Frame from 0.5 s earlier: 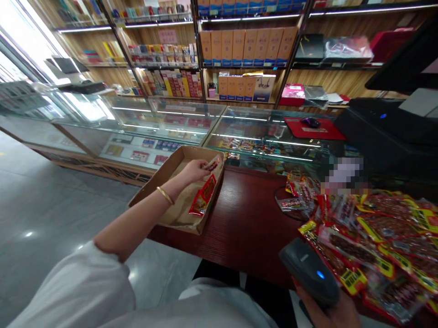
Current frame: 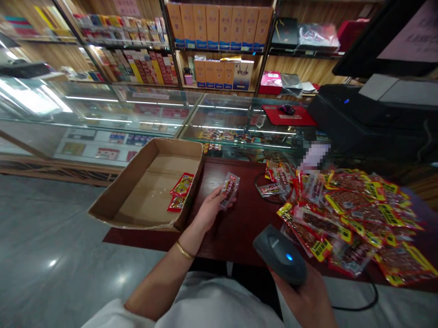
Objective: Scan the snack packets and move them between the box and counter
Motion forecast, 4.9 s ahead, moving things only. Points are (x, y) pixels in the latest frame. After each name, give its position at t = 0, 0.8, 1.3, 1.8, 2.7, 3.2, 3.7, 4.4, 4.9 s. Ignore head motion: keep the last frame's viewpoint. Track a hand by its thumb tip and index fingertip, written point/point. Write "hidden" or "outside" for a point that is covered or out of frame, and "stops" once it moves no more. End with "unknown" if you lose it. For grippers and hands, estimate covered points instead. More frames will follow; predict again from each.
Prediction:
gray handheld barcode scanner: (280, 254) (271, 252) (268, 252) (282, 258) hidden hidden hidden (281, 259) (276, 254)
clear packet of dark snack: (229, 190) (236, 201) (234, 202) (266, 196) hidden hidden hidden (315, 206) (315, 206)
small red snack packet: (183, 184) (183, 184) (183, 184) (183, 184) (185, 184) (186, 184) (181, 164) (228, 204) (228, 197)
left hand: (230, 195)/(231, 187) (232, 203)/(239, 200) (232, 203)/(237, 198) (256, 203)/(263, 195) (206, 188)/(218, 182) (183, 193)/(180, 181) (173, 171)/(174, 160) (230, 205)/(236, 201) (230, 198)/(231, 192)
right hand: (274, 267)/(272, 261) (268, 267)/(266, 260) (267, 267)/(265, 260) (284, 277)/(275, 259) unknown

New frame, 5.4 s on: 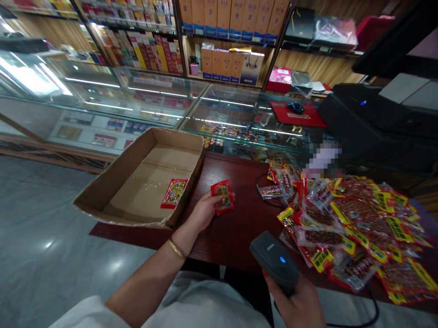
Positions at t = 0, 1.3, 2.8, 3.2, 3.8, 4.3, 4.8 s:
gray handheld barcode scanner: (274, 259) (298, 265) hidden hidden (286, 264) (272, 263) (275, 263)
small red snack packet: (222, 197) (256, 201) hidden hidden hidden hidden hidden
small red snack packet: (174, 192) (174, 192) (178, 197) (177, 194) (205, 177) (221, 194) (222, 195)
left hand: (224, 195)/(227, 189) (251, 200)/(251, 195) (172, 204)/(178, 182) (174, 205)/(174, 191) (206, 183)/(210, 177) (224, 199)/(226, 193) (225, 200)/(226, 194)
right hand: (267, 272)/(266, 266) (292, 278)/(289, 271) unknown

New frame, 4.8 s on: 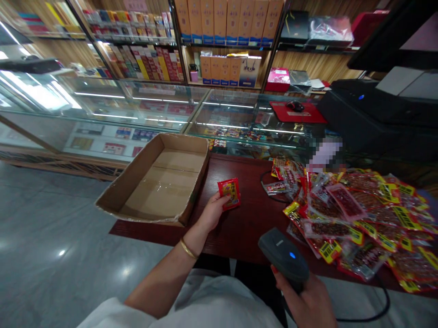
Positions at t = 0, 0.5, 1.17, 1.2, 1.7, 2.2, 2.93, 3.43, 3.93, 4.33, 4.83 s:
gray handheld barcode scanner: (283, 254) (279, 253) (267, 241) (267, 241) (309, 257) (329, 254) (199, 233) (189, 228) (198, 228) (207, 228) (222, 222)
small red snack packet: (229, 193) (229, 193) (230, 196) (231, 196) (293, 195) (350, 193) stops
clear packet of dark snack: (365, 256) (365, 256) (365, 256) (365, 256) (365, 256) (365, 256) (365, 256) (370, 256) (420, 295) (263, 196) (253, 183)
left hand: (233, 197)/(233, 191) (228, 191)/(234, 191) (229, 190)/(237, 193) (229, 191)/(236, 192) (301, 195)/(301, 189) (333, 183)/(335, 176) (210, 262)/(211, 244) (203, 251)/(200, 235) (210, 250)/(209, 248) (221, 247)/(218, 248) (232, 238)/(228, 243)
right hand: (276, 270)/(278, 281) (273, 266)/(272, 265) (264, 254)/(263, 252) (263, 254)/(262, 252) (301, 268)/(296, 263) (316, 264)/(306, 256) (253, 259)/(240, 248) (361, 253)/(400, 252) (418, 296)/outside (268, 197)/(272, 188) (256, 184)/(256, 183)

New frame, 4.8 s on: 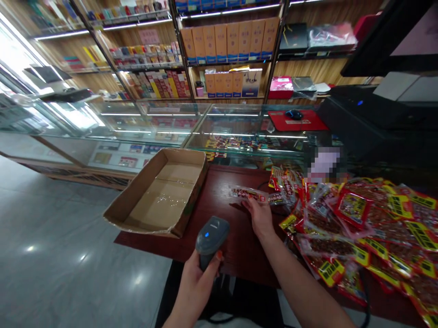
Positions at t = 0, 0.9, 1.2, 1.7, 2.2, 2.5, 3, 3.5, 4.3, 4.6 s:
gray handheld barcode scanner: (212, 235) (205, 220) (206, 223) (205, 227) (208, 228) (207, 233) (209, 226) stops
clear packet of dark snack: (321, 220) (321, 220) (321, 220) (321, 220) (321, 220) (321, 220) (321, 220) (318, 223) (253, 206) (254, 211)
clear packet of dark snack: (248, 194) (234, 209) (237, 205) (236, 203) (241, 205) (224, 182) (182, 180) stops
left hand: (219, 252)/(218, 256) (211, 235)/(208, 239) (209, 240)/(208, 243) (207, 242)/(207, 243) (207, 244)/(208, 246) (209, 247)/(209, 251) (210, 242)/(208, 250) (213, 241)/(210, 249) stops
right hand: (248, 196)/(250, 195) (239, 211)/(238, 206) (244, 207)/(240, 202) (245, 207)/(240, 202) (246, 206)/(244, 202) (224, 181)/(225, 178) (236, 188)/(234, 182) (322, 230)/(321, 215) (258, 208)/(262, 206) (258, 211)/(258, 203)

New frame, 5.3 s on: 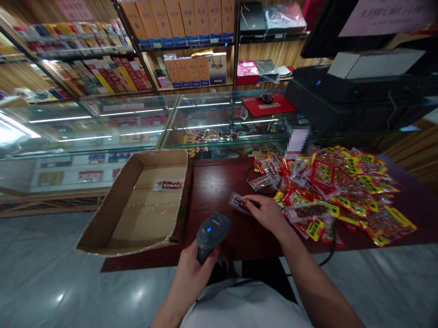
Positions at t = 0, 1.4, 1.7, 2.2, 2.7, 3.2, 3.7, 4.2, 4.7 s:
gray handheld barcode scanner: (213, 231) (204, 223) (205, 221) (206, 220) (206, 221) (208, 222) stops
clear packet of dark snack: (243, 204) (183, 202) (154, 225) stops
long clear packet of dark snack: (309, 211) (309, 211) (309, 211) (312, 208) (268, 195) (254, 196) (246, 196) stops
left hand: (216, 249)/(216, 253) (210, 236)/(211, 236) (213, 233)/(212, 234) (214, 233)/(212, 233) (214, 234)/(213, 236) (215, 236)/(213, 240) (218, 243)/(216, 248) (220, 240)/(217, 243) (218, 241)/(215, 242)
right hand: (246, 202)/(241, 199) (192, 194)/(186, 184) (239, 200)/(232, 192) (320, 216)/(304, 200) (275, 203)/(271, 194) (250, 203)/(250, 196) (249, 199)/(250, 192) stops

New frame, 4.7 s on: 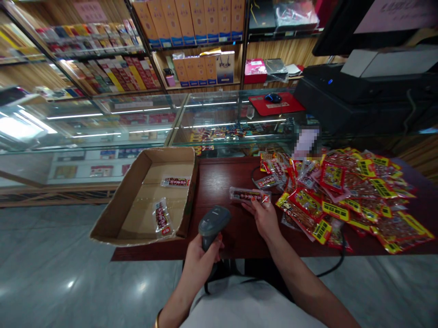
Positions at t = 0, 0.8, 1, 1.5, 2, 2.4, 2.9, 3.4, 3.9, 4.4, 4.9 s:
gray handheld barcode scanner: (214, 221) (210, 218) (213, 217) (212, 218) (212, 220) (216, 224) (217, 225) (218, 227) (217, 232) (213, 241) (211, 249)
small red snack packet: (307, 201) (307, 201) (308, 201) (310, 200) (243, 194) (244, 192) (242, 194) (242, 193) (242, 193) (211, 183) (167, 218)
long clear packet of dark snack: (250, 195) (161, 204) stops
left hand: (223, 237)/(220, 238) (218, 230)/(217, 232) (220, 230)/(218, 233) (219, 231)/(218, 235) (219, 233)/(217, 234) (220, 241)/(217, 244) (218, 245)/(216, 249) (217, 248)/(218, 250) (217, 254)/(217, 257) (214, 263)/(212, 265) (215, 274)/(212, 275)
right hand: (253, 198)/(254, 192) (260, 196)/(257, 189) (304, 206)/(305, 197) (305, 200)/(307, 191) (248, 193)/(247, 187) (246, 196)/(246, 188) (247, 195)/(245, 191) (247, 195)/(244, 190) (247, 195)/(245, 191) (219, 187)/(218, 183) (293, 211)/(291, 200)

